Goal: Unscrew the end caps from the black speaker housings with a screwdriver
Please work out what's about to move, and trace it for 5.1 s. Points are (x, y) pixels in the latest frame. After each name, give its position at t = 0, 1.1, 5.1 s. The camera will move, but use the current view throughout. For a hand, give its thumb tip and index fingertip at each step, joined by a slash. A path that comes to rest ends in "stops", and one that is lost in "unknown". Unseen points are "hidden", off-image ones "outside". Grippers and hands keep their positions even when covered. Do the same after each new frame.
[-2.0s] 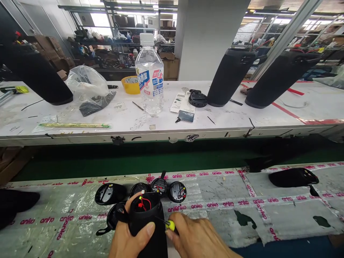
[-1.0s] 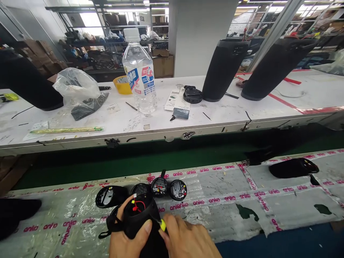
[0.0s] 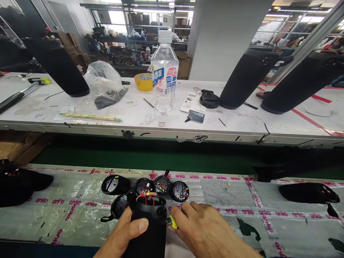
yellow and black screwdriver: (173, 222) (195, 237) (197, 228)
black speaker housing with red wires: (148, 228) hidden (171, 222)
right hand: (178, 226)/(175, 219) (186, 252)/(183, 228) (188, 234)/(200, 228)

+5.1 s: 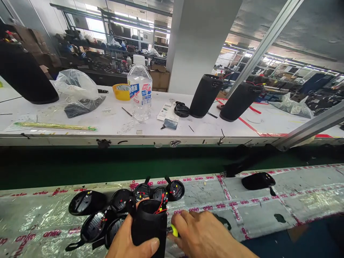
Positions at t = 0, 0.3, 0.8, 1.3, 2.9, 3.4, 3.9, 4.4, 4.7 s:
yellow and black screwdriver: (174, 230) (172, 232) (168, 225) (165, 223) (159, 233) (157, 235) (159, 239) (161, 231) (161, 233)
black speaker housing with red wires: (149, 229) (148, 226) (145, 222) (143, 218) hidden (135, 240) (135, 239) (137, 241) (137, 242)
right hand: (166, 238)/(177, 229) (166, 238)/(175, 231) (161, 230)/(170, 225) (167, 228)/(164, 218) (156, 234)/(160, 228) (159, 237)/(159, 232) (166, 237)/(163, 239) (162, 234)/(163, 230) (167, 233)/(162, 231)

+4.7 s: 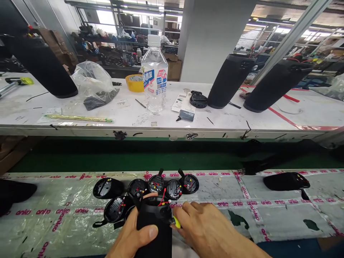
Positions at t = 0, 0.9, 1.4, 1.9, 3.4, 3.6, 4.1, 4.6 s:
yellow and black screwdriver: (176, 223) (181, 201) (193, 197) (180, 215) (188, 210) (180, 218) (176, 221) (171, 222)
black speaker housing with red wires: (154, 229) (156, 222) (157, 220) hidden (153, 228) (152, 229) (155, 229) (153, 227)
left hand: (154, 224)/(147, 191) (143, 206)/(163, 206) (154, 214)/(162, 203) unknown
right hand: (182, 224)/(178, 222) (173, 215)/(169, 199) (183, 197)/(180, 194) (182, 221)/(179, 214) (182, 215)/(180, 213) (180, 223)/(178, 217) (177, 224)/(177, 223) (176, 227)/(175, 226)

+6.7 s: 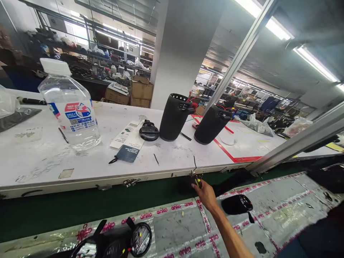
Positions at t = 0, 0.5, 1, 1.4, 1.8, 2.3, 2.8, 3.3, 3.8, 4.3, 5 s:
yellow and black screwdriver: (198, 183) outside outside outside outside outside outside outside outside outside outside
right hand: (191, 182)/(193, 183) outside unknown

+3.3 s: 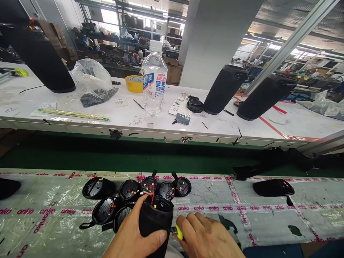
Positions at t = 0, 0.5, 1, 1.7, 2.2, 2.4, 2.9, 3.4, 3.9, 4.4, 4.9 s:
yellow and black screwdriver: (179, 232) (179, 234) (174, 235) (177, 228) (173, 228) (173, 231) (183, 221) (181, 211) (179, 223) (174, 226) (172, 229)
black speaker housing with red wires: (155, 226) (156, 227) (155, 227) (154, 222) (154, 226) (155, 229) (153, 231) (153, 230) (152, 226) (149, 228) (149, 228)
left hand: (159, 229)/(152, 194) (157, 237)/(154, 197) (156, 234)/(152, 199) (161, 225)/(159, 195) (161, 231)/(157, 197) (156, 236)/(156, 200) (161, 229)/(156, 201) (147, 228)/(160, 203) (150, 227)/(152, 192) (151, 230)/(153, 194) (156, 234)/(150, 194)
right hand: (181, 228)/(181, 230) (189, 233)/(182, 234) (184, 237)/(179, 237) (169, 226)/(176, 225) (173, 229)/(175, 228) (173, 234)/(176, 232) (175, 220)/(175, 218) (169, 221)/(169, 217) (179, 226)/(174, 221) (177, 226)/(171, 224) (175, 228)/(171, 225)

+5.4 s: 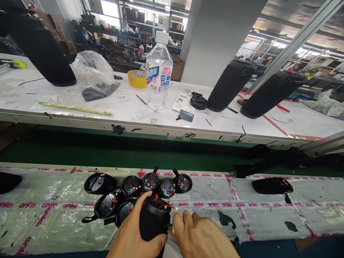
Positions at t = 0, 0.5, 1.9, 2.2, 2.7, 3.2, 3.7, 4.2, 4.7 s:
yellow and black screwdriver: (174, 229) (175, 226) (163, 222) (157, 217) (162, 219) (160, 221) (160, 218) (154, 218) (151, 217)
black speaker housing with red wires: (154, 224) (152, 223) (142, 214) (143, 215) (142, 220) (141, 216) (137, 212) (133, 211) (132, 210)
left hand: (155, 232)/(151, 192) (158, 226)/(153, 192) (150, 207)/(135, 185) (146, 202)/(135, 186) (145, 207)/(137, 186) (149, 208)/(135, 186) (146, 204)/(129, 183) (143, 204)/(123, 185) (142, 202)/(120, 184)
right hand: (181, 225)/(179, 230) (172, 227)/(172, 222) (163, 220)/(166, 223) (159, 216)/(160, 217) (161, 221)/(163, 216) (160, 222)/(162, 220) (161, 220)/(163, 221) (156, 219)/(155, 216) (157, 219)/(154, 213)

